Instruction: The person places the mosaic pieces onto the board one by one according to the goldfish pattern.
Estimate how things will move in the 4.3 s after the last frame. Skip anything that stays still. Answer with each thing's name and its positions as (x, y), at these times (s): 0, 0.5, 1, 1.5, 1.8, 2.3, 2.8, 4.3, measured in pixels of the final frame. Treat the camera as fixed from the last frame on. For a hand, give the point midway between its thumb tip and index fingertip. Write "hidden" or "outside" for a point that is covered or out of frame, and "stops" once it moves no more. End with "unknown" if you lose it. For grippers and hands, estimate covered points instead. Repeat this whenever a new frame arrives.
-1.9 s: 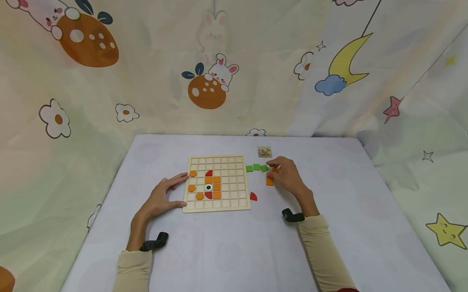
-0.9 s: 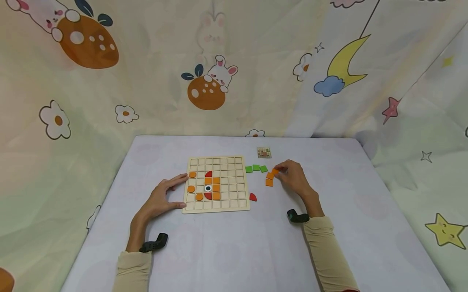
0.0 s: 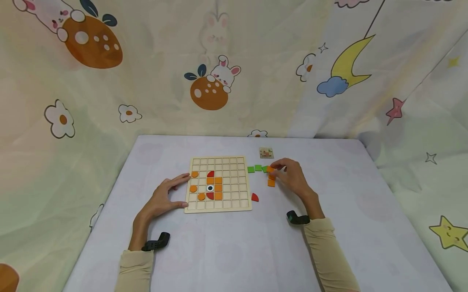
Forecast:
orange square tile: (270, 170) (253, 179) (237, 191) (231, 195) (229, 196) stops
right hand: (273, 171) (255, 181) (239, 193) (232, 197) (230, 197) (227, 198) (248, 187) (273, 188)

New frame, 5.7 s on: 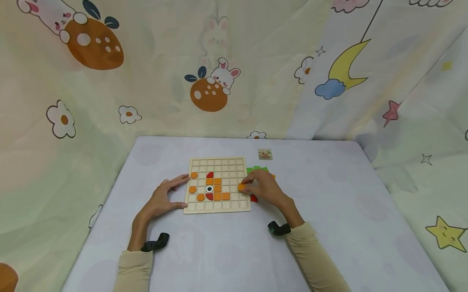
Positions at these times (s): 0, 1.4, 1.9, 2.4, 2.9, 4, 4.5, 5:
orange square tile: (241, 187) (227, 188) stops
orange square tile: (273, 176) (273, 176) (273, 176) (272, 177) (271, 177) (262, 175) (258, 176) (248, 177)
right hand: (244, 189) (229, 189) (231, 187) (261, 178) (275, 179) (266, 177) (261, 178) (250, 179)

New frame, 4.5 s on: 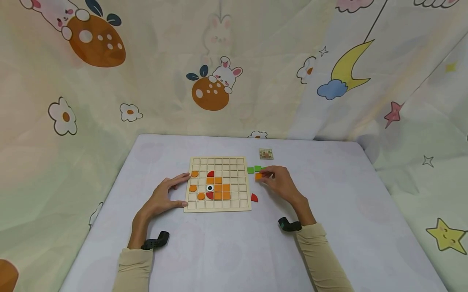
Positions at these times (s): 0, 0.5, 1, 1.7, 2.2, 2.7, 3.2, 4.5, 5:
orange square tile: (259, 176) (249, 177) (235, 179) (228, 180) stops
right hand: (261, 178) (251, 179) (237, 180) (231, 180) (230, 181) (228, 179) (249, 188) (259, 194) (259, 195)

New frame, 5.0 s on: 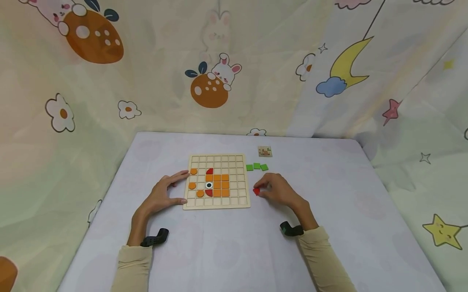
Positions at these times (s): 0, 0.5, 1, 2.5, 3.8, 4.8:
red quarter-circle tile: (257, 191) (255, 188) (237, 192) (233, 192) stops
right hand: (259, 192) (256, 191) (239, 194) (243, 190) (258, 171) (263, 175)

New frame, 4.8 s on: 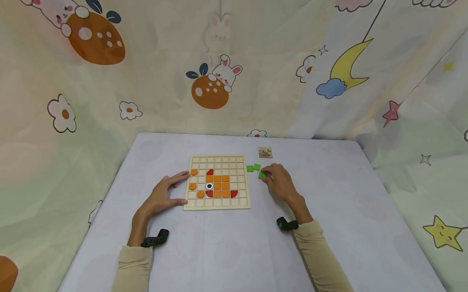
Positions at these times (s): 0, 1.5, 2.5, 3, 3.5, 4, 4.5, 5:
green square tile: (262, 175) (241, 171) stops
green square tile: (257, 167) hidden (257, 167) (257, 168) (251, 167) (247, 169) (241, 171) (234, 172)
right hand: (263, 176) (242, 171) (258, 168) (257, 168) (253, 168) (249, 170) (242, 172) (234, 172)

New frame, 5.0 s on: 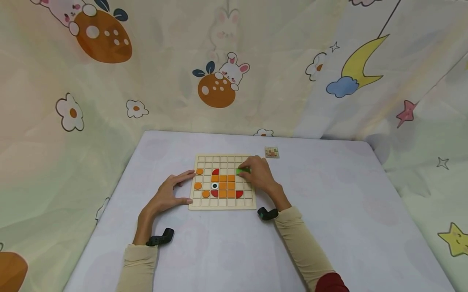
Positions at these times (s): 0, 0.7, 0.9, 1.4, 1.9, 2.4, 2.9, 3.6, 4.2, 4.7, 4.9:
green square tile: (256, 169) (256, 169) (256, 169) (257, 169) (257, 166) (247, 165) (240, 165) (238, 166) (239, 165) (236, 166) (236, 168)
left hand: (195, 189) (195, 190) (195, 189) (195, 189) (195, 189) (195, 189) (195, 189) (195, 189) (193, 178) (194, 170) (196, 164)
right hand: (240, 172) (255, 169) (259, 169) (260, 169) (259, 167) (249, 164) (242, 164) (239, 164) (257, 170) (253, 173) (250, 170)

